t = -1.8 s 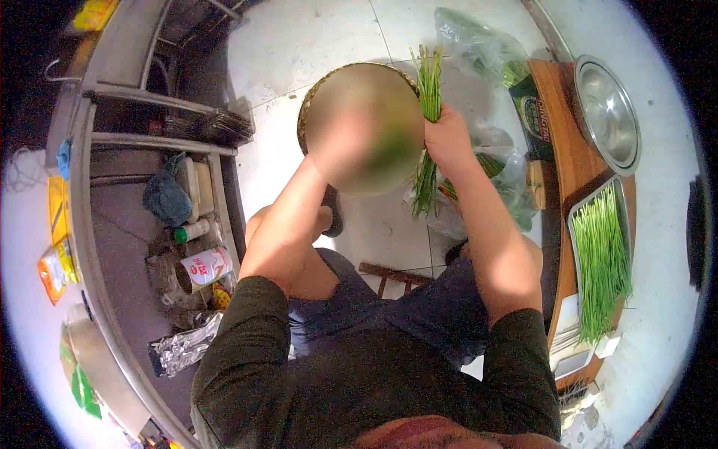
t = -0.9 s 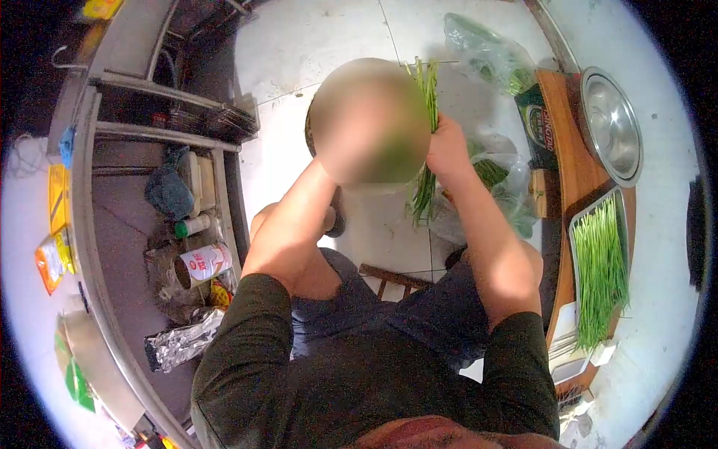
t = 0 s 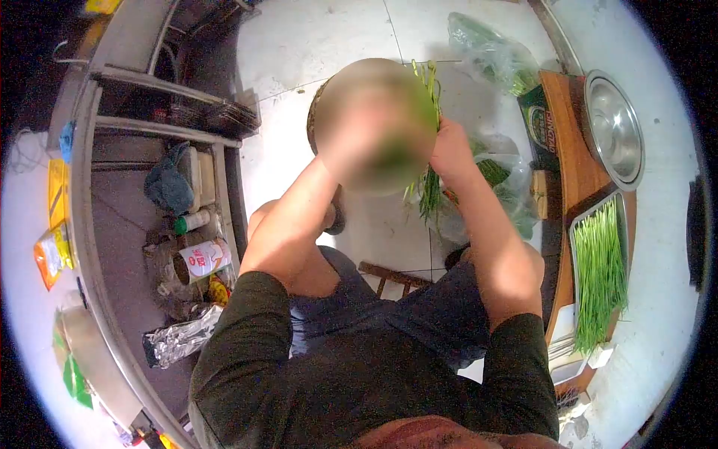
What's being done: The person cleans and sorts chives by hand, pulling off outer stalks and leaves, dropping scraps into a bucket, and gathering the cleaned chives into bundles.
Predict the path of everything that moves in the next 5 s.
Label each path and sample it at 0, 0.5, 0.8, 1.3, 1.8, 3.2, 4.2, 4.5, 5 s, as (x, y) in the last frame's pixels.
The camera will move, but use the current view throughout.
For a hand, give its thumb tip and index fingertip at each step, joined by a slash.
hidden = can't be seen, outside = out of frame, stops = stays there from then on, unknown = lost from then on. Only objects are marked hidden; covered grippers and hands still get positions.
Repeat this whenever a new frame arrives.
large bunch of green chives: (432, 137) (432, 144) (430, 144) (426, 149) (421, 144) (496, 117) (428, 133) (426, 134) (431, 142)
small bunch of chive stalks: hidden hidden hidden hidden hidden (351, 125) (365, 141) (364, 140) (343, 131)
left hand: (384, 117)/(390, 98) (383, 111)/(390, 94) (359, 108)/(365, 90) (371, 114)/(371, 95) (380, 113)/(382, 97) (342, 86)/(343, 91) (393, 113)/(395, 114) (393, 114)/(393, 121) (366, 94)/(364, 96)
right hand: (409, 128)/(412, 123) (406, 133)/(408, 137) (408, 133)/(407, 137) (404, 132)/(403, 136) (392, 132)/(394, 132) (475, 97)/(484, 101) (404, 125)/(409, 120) (402, 130)/(407, 124) (407, 132)/(412, 127)

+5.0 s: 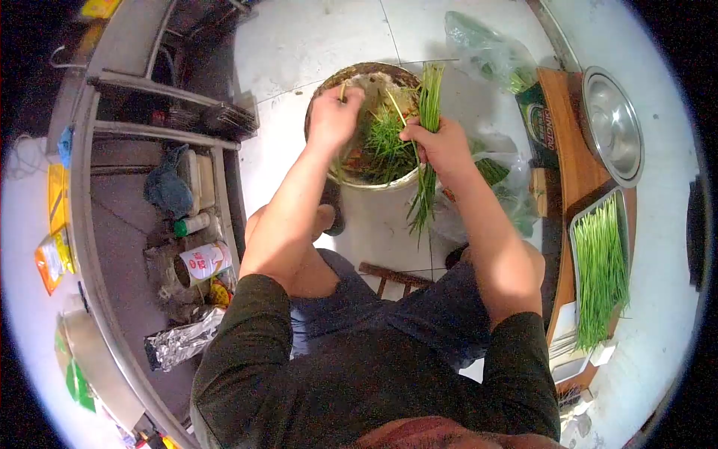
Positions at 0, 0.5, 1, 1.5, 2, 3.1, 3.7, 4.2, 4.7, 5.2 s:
large bunch of green chives: (429, 141) (426, 140) (426, 142) (428, 145) (420, 146) (425, 137) (417, 146) (423, 139) (537, 123) (430, 131)
small bunch of chive stalks: (340, 132) hidden hidden hidden (360, 135) (349, 130) (365, 132) hidden hidden hidden
left hand: (362, 95)/(361, 97) (385, 120)/(393, 107) (370, 109)/(373, 92) (383, 125)/(391, 108) (378, 96)/(376, 99) (358, 88)/(355, 93) (389, 95)/(386, 96) (360, 102)/(365, 88) (339, 97)/(345, 81) (386, 120)/(396, 102)
right hand: (404, 132)/(409, 127) (401, 129)/(405, 122) (406, 133)/(408, 137) (406, 130)/(408, 134) (395, 139)/(399, 136) (421, 111)/(414, 115) (404, 127)/(402, 131) (419, 113)/(415, 113) (564, 91)/(560, 90) (404, 126)/(413, 124)

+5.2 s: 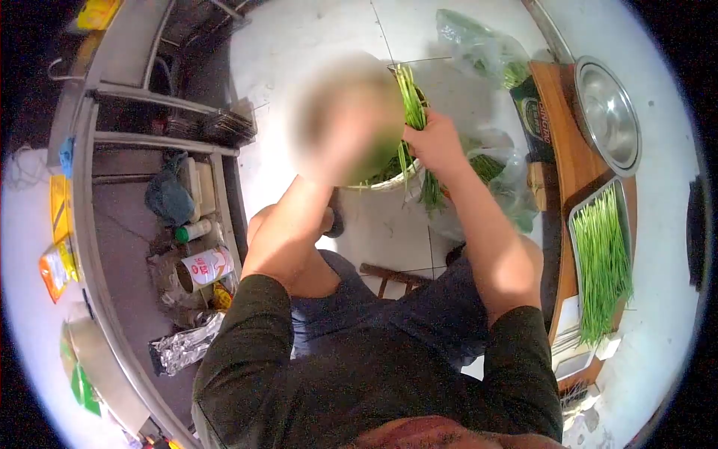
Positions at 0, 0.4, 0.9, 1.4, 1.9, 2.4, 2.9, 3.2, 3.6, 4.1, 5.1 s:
large bunch of green chives: (420, 129) (421, 133) (418, 137) (415, 141) (413, 141) (414, 137) (404, 140) (398, 137) (408, 144) (411, 137) (412, 139)
small bunch of chive stalks: hidden hidden hidden (345, 141) (353, 139) (361, 140) (376, 147) (382, 149) hidden hidden hidden
left hand: (374, 120)/(383, 102) (357, 112)/(363, 95) (385, 120)/(382, 104) (354, 92)/(362, 96) (369, 97)/(372, 106) (373, 101)/(384, 107) (375, 97)/(395, 103) (376, 99)/(394, 109) (335, 80)/(363, 87) (381, 108)/(379, 114) (366, 102)/(369, 115)
right hand: (393, 125)/(402, 122) (398, 125)/(404, 123) (393, 128)/(400, 128) (393, 128)/(394, 129) (392, 127)/(391, 129) (390, 123)/(393, 121) (381, 129)/(386, 129) (380, 134)/(385, 129) (385, 141)/(391, 136) (388, 134)/(397, 130) (390, 133)/(399, 127)

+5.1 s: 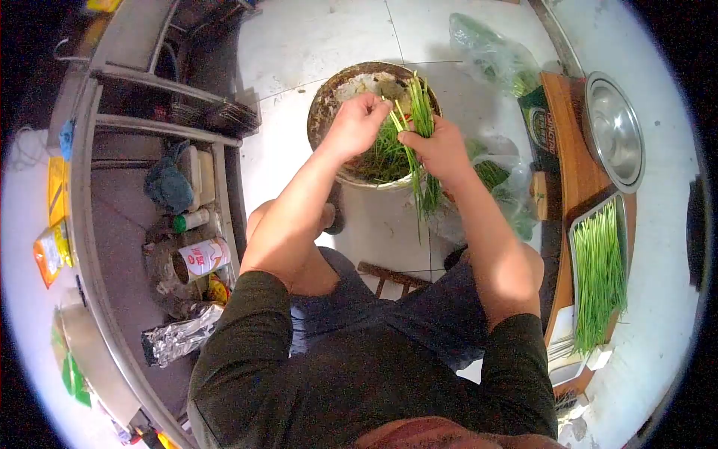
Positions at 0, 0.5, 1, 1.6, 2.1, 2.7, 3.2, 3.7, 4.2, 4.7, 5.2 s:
left hand: (382, 101)/(383, 114) (378, 98)/(383, 111) (362, 88)/(368, 98) (369, 85)/(375, 102) (392, 104)/(387, 117) (379, 99)/(382, 107) (387, 103)/(385, 99) (356, 84)/(355, 81) (381, 104)/(373, 103) (402, 109)/(408, 119) (399, 99)/(396, 105)
right hand: (403, 134)/(412, 128) (406, 132)/(416, 127) (409, 134)/(417, 128) (407, 133)/(416, 127) (406, 134)/(410, 126) (404, 139)/(408, 129) (404, 137)/(410, 128) (405, 137)/(414, 134) (410, 130)/(419, 128) (401, 136)/(407, 132) (394, 137)/(396, 137)

